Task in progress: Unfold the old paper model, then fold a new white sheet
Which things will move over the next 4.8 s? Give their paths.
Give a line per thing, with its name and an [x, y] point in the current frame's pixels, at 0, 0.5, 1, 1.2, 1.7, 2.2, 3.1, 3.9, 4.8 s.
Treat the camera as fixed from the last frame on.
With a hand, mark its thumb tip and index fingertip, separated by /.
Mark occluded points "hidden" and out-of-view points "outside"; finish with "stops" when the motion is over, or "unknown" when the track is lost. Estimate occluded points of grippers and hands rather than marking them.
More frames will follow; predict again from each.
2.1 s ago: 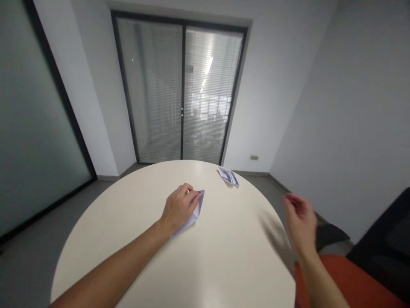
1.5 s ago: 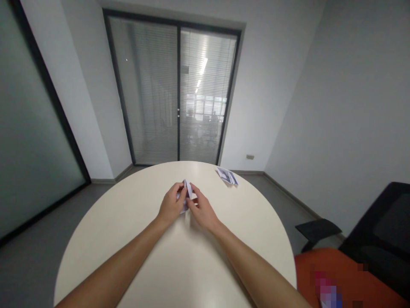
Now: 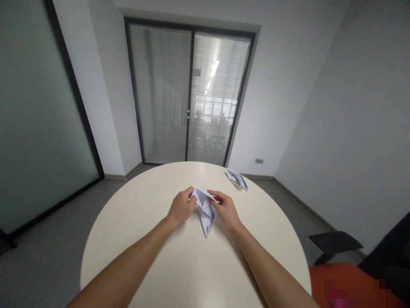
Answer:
white origami paper: [205, 210] [209, 206] [209, 202] [210, 204] [208, 202] [206, 211] [204, 220] [206, 210] [205, 203]
left hand: [194, 196]/[193, 201] [205, 199]/[198, 196] [200, 201]/[200, 203] [202, 203]/[202, 206] [196, 194]/[196, 201] [201, 197]/[202, 201] [207, 201]/[202, 203] [195, 194]/[196, 194] [196, 191]/[198, 187]
right hand: [210, 199]/[207, 192] [215, 195]/[214, 191] [219, 197]/[218, 189] [220, 196]/[216, 189] [216, 194]/[216, 188] [212, 199]/[210, 188] [207, 208]/[206, 196] [225, 189]/[225, 194] [218, 192]/[217, 190]

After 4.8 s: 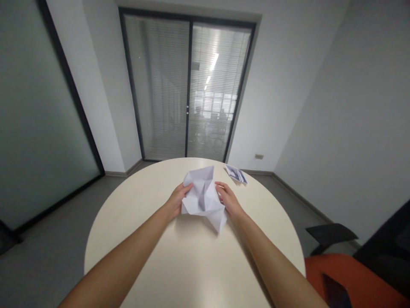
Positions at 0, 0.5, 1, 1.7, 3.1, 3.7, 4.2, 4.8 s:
white origami paper: [204, 197] [202, 191] [201, 203] [206, 203] [198, 203] stops
white origami paper: [232, 174] [232, 174] [232, 174] [232, 174] [227, 173] [224, 177] [203, 178] [194, 188]
left hand: [195, 185]/[197, 182] [184, 185]/[185, 182] [177, 187]/[175, 182] [192, 199]/[193, 196] [189, 202]/[191, 193] [190, 202]/[190, 193] [196, 188]/[186, 177] [189, 181]/[188, 183]
right hand: [217, 186]/[215, 184] [223, 182]/[223, 180] [227, 189]/[229, 184] [228, 194]/[226, 185] [234, 180]/[233, 173] [229, 186]/[230, 186] [213, 190]/[211, 180] [207, 195]/[206, 195]

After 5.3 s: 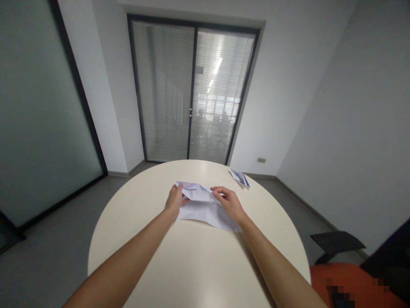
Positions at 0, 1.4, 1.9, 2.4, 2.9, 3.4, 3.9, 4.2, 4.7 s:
white origami paper: [195, 192] [198, 193] [197, 191] [198, 198] [202, 205] [205, 204] [208, 200] [209, 198] [211, 195]
left hand: [184, 185]/[185, 184] [196, 187]/[197, 187] [191, 186]/[194, 185] unknown
right hand: [214, 192]/[212, 195] [204, 196]/[202, 196] [202, 202]/[198, 198] [205, 199]/[200, 192] [206, 193]/[205, 193] [220, 185]/[220, 190] [233, 179]/[232, 183] [238, 178]/[238, 182] [246, 177]/[246, 180]

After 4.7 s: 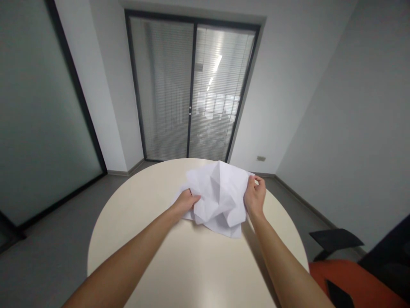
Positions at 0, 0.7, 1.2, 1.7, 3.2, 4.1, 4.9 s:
white origami paper: [218, 193] [204, 204] [205, 208] [211, 212] stops
white origami paper: [238, 175] [238, 175] [238, 175] [238, 175] [203, 186] [213, 190] [215, 191]
left hand: [204, 198]/[204, 193] [179, 188]/[178, 186] [179, 194]/[178, 187] [208, 206]/[210, 199] [189, 183]/[190, 178] [197, 188]/[193, 177] [199, 194]/[201, 195]
right hand: [251, 175]/[251, 178] [233, 188]/[232, 187] [229, 206]/[230, 200] [242, 188]/[242, 183] [217, 190]/[213, 189] [232, 179]/[231, 181] [234, 179]/[233, 182]

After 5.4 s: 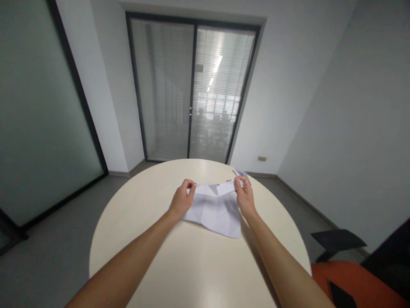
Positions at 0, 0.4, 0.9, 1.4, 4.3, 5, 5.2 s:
white origami paper: [213, 189] [210, 193] [198, 210] [215, 205] [209, 196] [206, 205] [206, 207]
left hand: [195, 185]/[195, 187] [186, 178]/[185, 180] [190, 177]/[189, 179] [216, 199]/[204, 177] [187, 192]/[189, 186] [179, 192]/[180, 188] [178, 195]/[178, 188]
right hand: [236, 179]/[236, 180] [235, 180]/[232, 187] [201, 204]/[197, 195] [215, 197]/[209, 188] [236, 185]/[233, 183] [230, 212]/[225, 199] [231, 218]/[226, 202]

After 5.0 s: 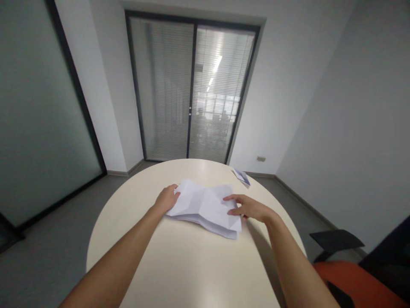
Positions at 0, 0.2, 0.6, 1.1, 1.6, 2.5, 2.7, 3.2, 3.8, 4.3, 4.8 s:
white origami paper: [242, 177] [242, 177] [242, 177] [241, 175] [203, 179] [204, 190] stops
left hand: [178, 193]/[178, 188] [177, 195]/[176, 188] [209, 211]/[209, 197] [208, 216]/[208, 202] unknown
right hand: [229, 213]/[224, 199] [229, 219]/[225, 202] [238, 197]/[239, 189] [248, 184]/[247, 185] [221, 186]/[218, 181] [220, 194]/[218, 193] [218, 194]/[217, 195] [224, 190]/[224, 192] [223, 192]/[221, 187] [222, 199]/[212, 194] [213, 200]/[207, 199]

